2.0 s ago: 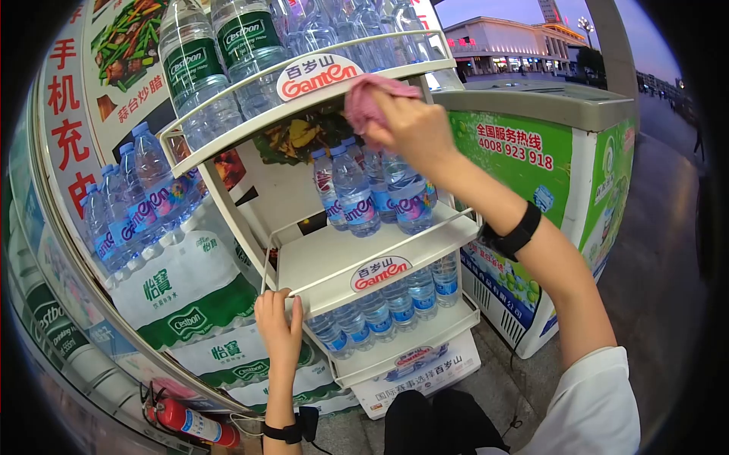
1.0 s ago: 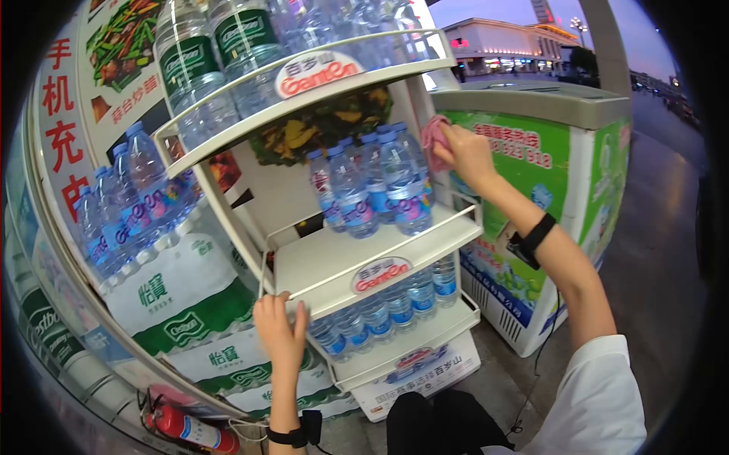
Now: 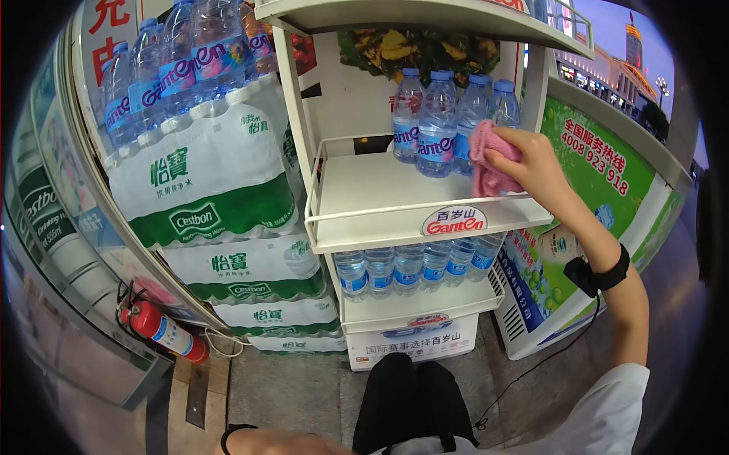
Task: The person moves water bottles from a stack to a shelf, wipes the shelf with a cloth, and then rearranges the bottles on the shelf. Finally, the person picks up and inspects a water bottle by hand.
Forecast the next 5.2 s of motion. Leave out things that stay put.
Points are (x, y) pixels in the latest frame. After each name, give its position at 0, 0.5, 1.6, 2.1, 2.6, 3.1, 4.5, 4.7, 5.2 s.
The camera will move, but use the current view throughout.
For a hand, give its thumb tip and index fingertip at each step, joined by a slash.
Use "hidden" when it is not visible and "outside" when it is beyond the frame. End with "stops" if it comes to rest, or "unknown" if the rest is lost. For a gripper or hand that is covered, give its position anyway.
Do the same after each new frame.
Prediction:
pink cloth: (491, 159) (369, 157) (343, 184) (353, 149) (374, 154) (389, 170) (350, 217) (355, 224) (430, 193)
left hand: outside (326, 221)/(324, 213) (318, 221)/(324, 209) (318, 224)/(322, 208) (321, 226)/(325, 209) (321, 224)/(324, 208) (281, 253)/(274, 234) (279, 261)/(273, 243) (247, 289)/(244, 274)
right hand: (491, 156)/(491, 133) (354, 148)/(344, 133) (356, 199)/(334, 192) (362, 144)/(350, 139) (379, 164)/(360, 149) (399, 175)/(374, 167) (367, 218)/(333, 224) (379, 218)/(345, 231) (436, 181)/(409, 191)

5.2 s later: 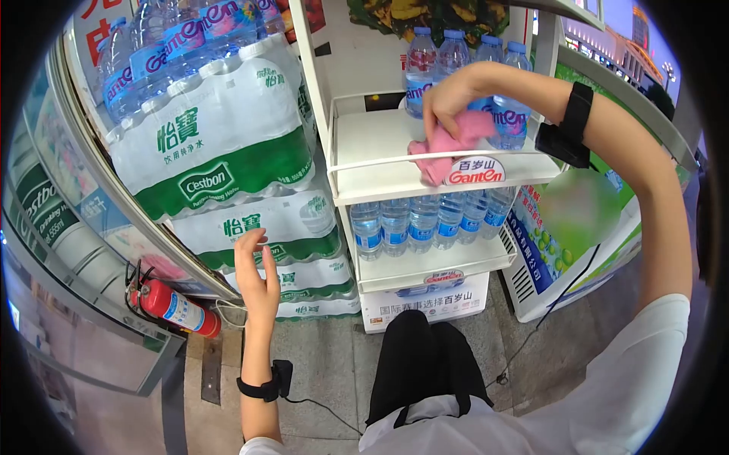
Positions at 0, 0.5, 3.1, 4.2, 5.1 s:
pink cloth: (450, 144) (456, 148) (500, 146) stops
Ganten water bottle with blue cap: (511, 100) (511, 100) (514, 94) (538, 256) (491, 272)
left hand: (266, 248)/(263, 232) (317, 213)/(316, 188) unknown
right hand: (456, 133)/(427, 143) (469, 151)/(449, 164) (512, 78)/(519, 62) (586, 267)/(557, 200) (569, 320)/(486, 234)

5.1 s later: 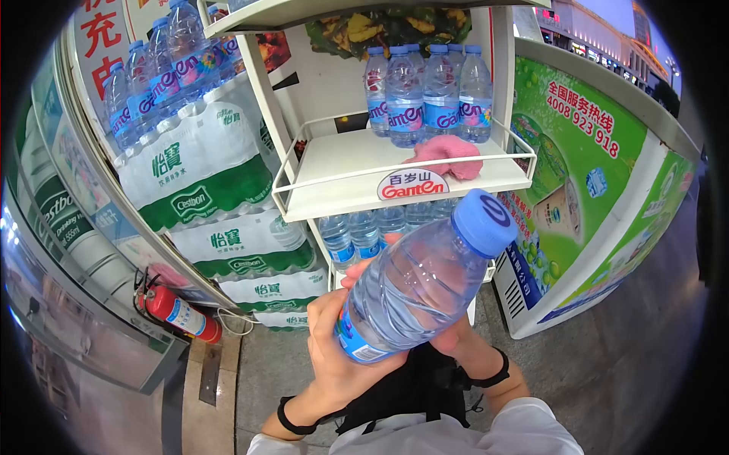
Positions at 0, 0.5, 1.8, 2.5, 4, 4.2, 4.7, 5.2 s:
Ganten water bottle with blue cap: (416, 284) (393, 273) (320, 267) (336, 276) (368, 320) (369, 322) (367, 322) (360, 321)
left hand: (401, 342)/(344, 295) (371, 349)/(390, 290) (258, 293)/(368, 273) (295, 311)/(391, 298) (345, 305)/(395, 284) (345, 309)/(395, 284) (348, 315)/(393, 281) (348, 321)/(388, 279)
right hand: (454, 341)/(388, 244) (450, 276)/(415, 217) (445, 397)/(456, 389) (453, 359)/(466, 316) (367, 363)/(349, 269) (372, 363)/(341, 276) (370, 363)/(342, 270) (364, 359)/(337, 265)

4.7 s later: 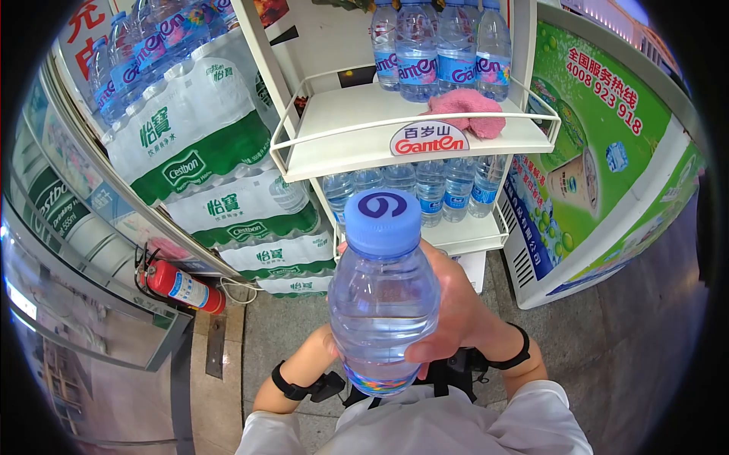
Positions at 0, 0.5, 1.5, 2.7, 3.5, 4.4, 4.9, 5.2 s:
Ganten water bottle with blue cap: (384, 299) (376, 298) (341, 209) (342, 234) (343, 293) (324, 210) (333, 121) (313, 123)
left hand: (361, 289)/(409, 248) (360, 296)/(403, 245) (307, 262)/(357, 224) (274, 304)/(395, 256) (376, 378)/(398, 295) (364, 267)/(311, 211) (356, 254)/(291, 164) (347, 233)/(285, 165)
right hand: (394, 357)/(355, 238) (388, 355)/(347, 230) (301, 223)/(322, 145) (311, 207)/(323, 123) (298, 276)/(264, 222) (299, 297)/(306, 159) (315, 97)/(315, 55) (260, 150)/(278, 64)

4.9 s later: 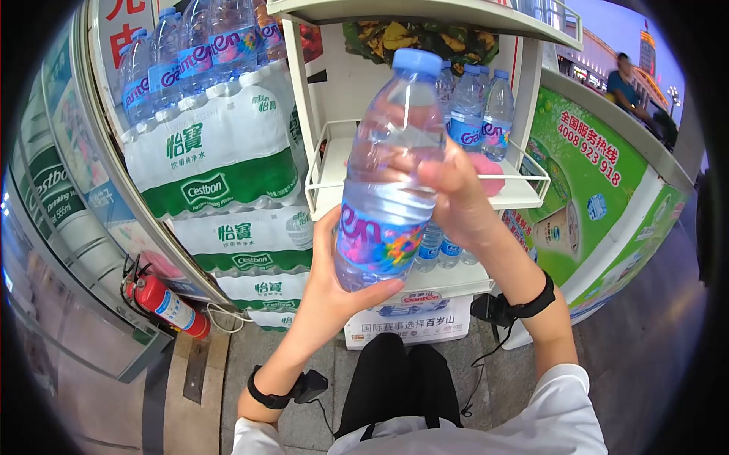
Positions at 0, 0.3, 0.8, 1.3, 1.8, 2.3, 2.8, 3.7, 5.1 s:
Ganten water bottle with blue cap: (390, 176) (371, 174) (357, 101) (332, 139) stops
Ganten water bottle with blue cap: (434, 112) (434, 112) (434, 112) (434, 112) (434, 112) (433, 111) (441, 94) (439, 262) (416, 277)
left hand: (402, 285)/(344, 205) (391, 268)/(337, 205) (290, 213)/(259, 185) (311, 233)/(294, 211) (312, 244)/(299, 225) (317, 262)/(307, 244) (341, 277)/(336, 259) (358, 297)/(455, 321) (404, 377)/(414, 310)
right hand: (412, 165)/(390, 121) (361, 194)/(358, 120) (337, 101)/(365, 53) (312, 134)/(326, 98) (380, 83)/(389, 89) (419, 75)/(433, 48) (440, 71)/(445, 45) (492, 289)/(437, 149) (430, 304)/(426, 194)

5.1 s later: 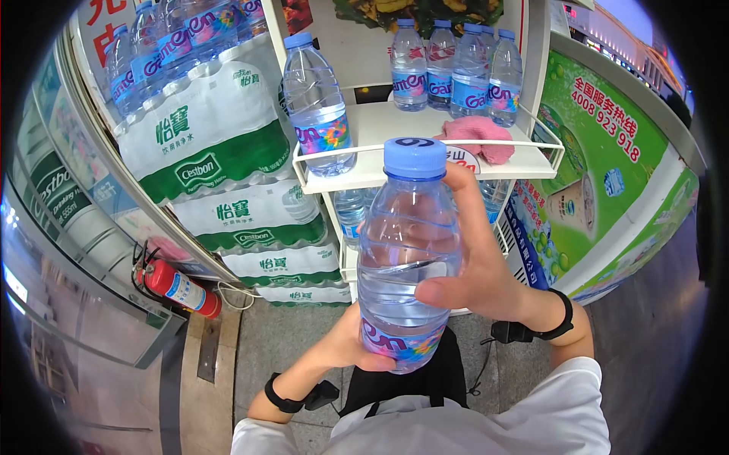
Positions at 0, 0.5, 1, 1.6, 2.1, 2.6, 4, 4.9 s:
Ganten water bottle with blue cap: (408, 256) (409, 260) (397, 282) (421, 58) (378, 61) (344, 72) (338, 67) (343, 71)
left hand: (392, 368)/(411, 290) (394, 369)/(411, 290) (343, 394)/(431, 348) (293, 380)/(317, 285) outside (276, 363)/(291, 330) (317, 290)/(328, 262) (321, 282)/(328, 260)
right hand: (408, 296)/(410, 160) (408, 301)/(410, 162) (445, 340)/(359, 195) (422, 40)/(431, 17) (367, 67)/(392, 29) (326, 68)/(346, 44) (315, 36)/(322, 31) (322, 36)/(317, 31)

